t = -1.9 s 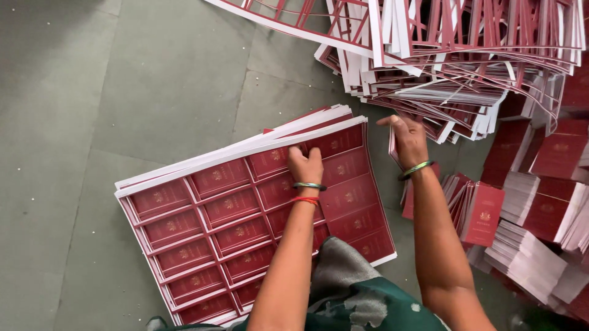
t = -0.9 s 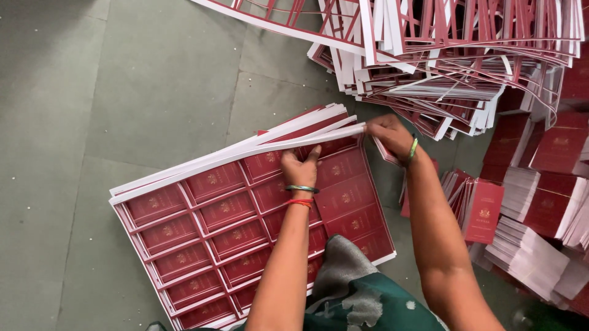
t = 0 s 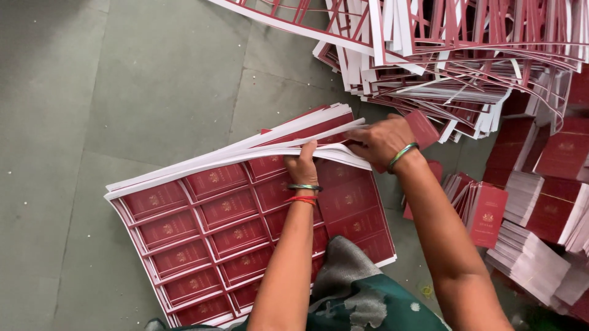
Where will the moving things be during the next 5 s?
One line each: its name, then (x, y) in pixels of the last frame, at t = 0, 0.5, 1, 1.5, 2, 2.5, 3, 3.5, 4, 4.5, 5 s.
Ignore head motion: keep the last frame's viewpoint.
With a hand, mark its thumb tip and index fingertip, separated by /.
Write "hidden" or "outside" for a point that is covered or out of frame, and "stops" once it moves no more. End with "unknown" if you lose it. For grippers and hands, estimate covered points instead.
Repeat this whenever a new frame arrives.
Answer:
small bunch of red cards: (419, 131) (421, 149) (383, 199) (350, 213) (331, 210) (350, 215) (428, 179) (417, 187) stops
left hand: (311, 142)/(309, 138) (302, 131)/(310, 137) (323, 153)/(317, 153) (330, 205)/(336, 197) (334, 211)/(317, 192) (349, 208)/(338, 198) (335, 194)/(326, 182) (253, 234)/(245, 223) (257, 192)/(263, 178) (248, 181)/(255, 171) (308, 176)/(311, 168)
right hand: (351, 146)/(349, 134) (400, 121)/(403, 125) (355, 172)/(356, 179) (356, 172)/(350, 184) (344, 203)/(340, 189) (347, 243)/(366, 194) (410, 190)/(455, 171) (379, 188)/(404, 157) (313, 182)/(334, 146) (313, 176)/(328, 147) (311, 176)/(333, 146)

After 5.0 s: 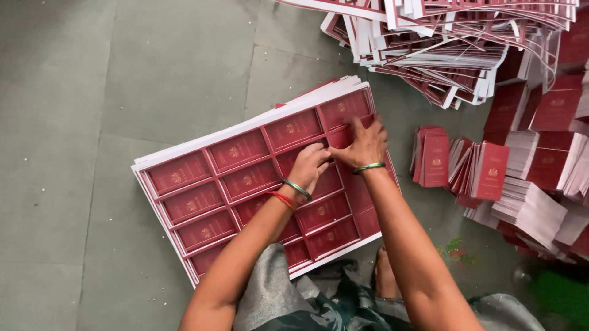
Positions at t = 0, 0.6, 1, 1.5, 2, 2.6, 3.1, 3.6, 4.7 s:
stack of red and white die-cut sheet frames: (271, 186) (269, 186) (266, 187) (265, 193) (269, 182) (267, 181) (262, 183) stops
thick bunch of red cards with white backs: hidden (349, 141) (348, 142) (360, 155) (358, 177) (353, 172) (350, 177) (355, 200) (354, 197)
left hand: (326, 151)/(327, 144) (326, 145)/(327, 145) (321, 129)/(332, 139) (322, 136)/(334, 145) (320, 136)/(336, 141) (324, 159)/(335, 166) (322, 162)/(332, 172) (317, 163)/(328, 168) (329, 184)/(342, 193)
right hand: (329, 151)/(350, 119) (364, 136)/(381, 123) (354, 145)/(363, 125) (370, 139)/(365, 142) (353, 157)/(352, 154) (350, 157)/(348, 151) (336, 173)/(360, 162) (334, 192)/(347, 181) (339, 203)/(359, 187)

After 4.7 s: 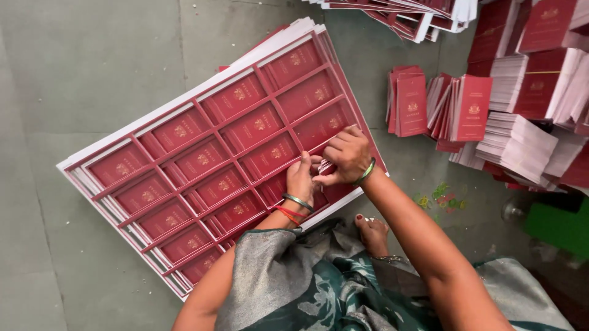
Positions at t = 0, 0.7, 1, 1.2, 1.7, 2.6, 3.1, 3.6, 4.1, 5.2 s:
stack of red and white die-cut sheet frames: (225, 164) (220, 166) (224, 165) (224, 162) (226, 164) (217, 168) (221, 169) (221, 160) (223, 152) (222, 154)
thick bunch of red cards with white backs: (329, 165) (346, 185) (346, 183) (345, 181) (345, 186) (393, 179) (423, 154) (416, 141) (384, 164) (390, 167)
left hand: (302, 152)/(319, 159) (306, 179)/(302, 165) (320, 185)/(327, 187) (321, 185)/(329, 183) (317, 179)/(326, 178) (311, 176)/(324, 183) (309, 176)/(324, 183) (309, 173)/(324, 182) (303, 172)/(318, 181) (302, 163)/(319, 167)
right hand: (313, 176)/(332, 154) (324, 180)/(337, 168) (324, 175)/(339, 163) (326, 173)/(340, 161) (327, 179)/(340, 169) (379, 167)/(377, 167) (469, 106)/(424, 142) (450, 93)/(407, 125) (373, 125)/(343, 147) (412, 138)/(379, 163)

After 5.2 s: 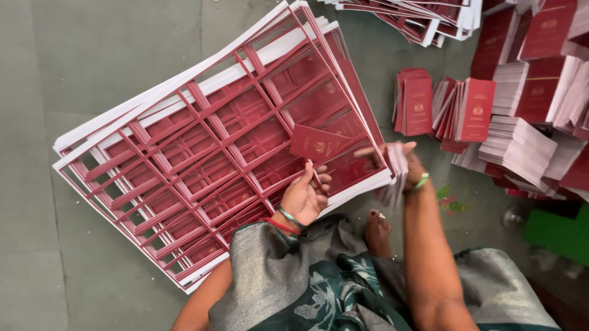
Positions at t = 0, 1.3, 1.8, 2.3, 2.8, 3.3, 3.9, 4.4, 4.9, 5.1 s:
stack of red and white die-cut sheet frames: (225, 152) (210, 153) (207, 156) (209, 152) (205, 157) (210, 157) stops
thick bunch of red cards with white backs: (394, 173) (345, 173) (350, 172) (350, 180) (377, 168) (346, 180) (378, 165) (363, 173) (371, 174) (383, 169)
left hand: (305, 165)/(323, 169) (299, 164)/(318, 164) (315, 169)/(316, 164) (312, 175)/(318, 170) (317, 172)/(314, 161) (307, 161)/(316, 162) (322, 164)/(322, 162) (319, 166)/(318, 162) (320, 168)/(320, 160) (311, 165)/(318, 165)
right hand: (418, 144)/(384, 168) (332, 141)/(344, 156) (339, 141)/(353, 156) (330, 146)/(338, 162) (373, 123)/(371, 152) (330, 156)/(348, 161) (378, 129)/(380, 145) (347, 153)/(362, 152) (349, 205)/(345, 183) (359, 216)/(354, 193)

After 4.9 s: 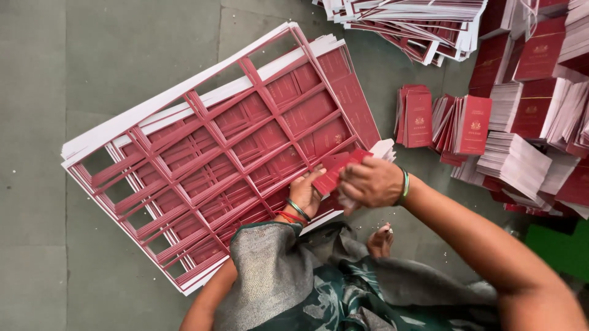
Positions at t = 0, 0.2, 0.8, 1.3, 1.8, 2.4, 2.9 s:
thick bunch of red cards with white backs: (368, 170) (380, 168) (350, 171) (334, 163) (310, 155) (382, 116) (373, 69)
left hand: (321, 170)/(321, 164) (312, 168)/(319, 168) (311, 167)/(319, 163) (306, 170)/(321, 166) (289, 159)/(310, 166) stops
right hand: (348, 201)/(344, 178) (358, 213)/(353, 191) (361, 140)/(361, 154) (340, 138)/(350, 137) (300, 167)/(314, 134) (373, 119)/(404, 109) (373, 87)/(387, 56)

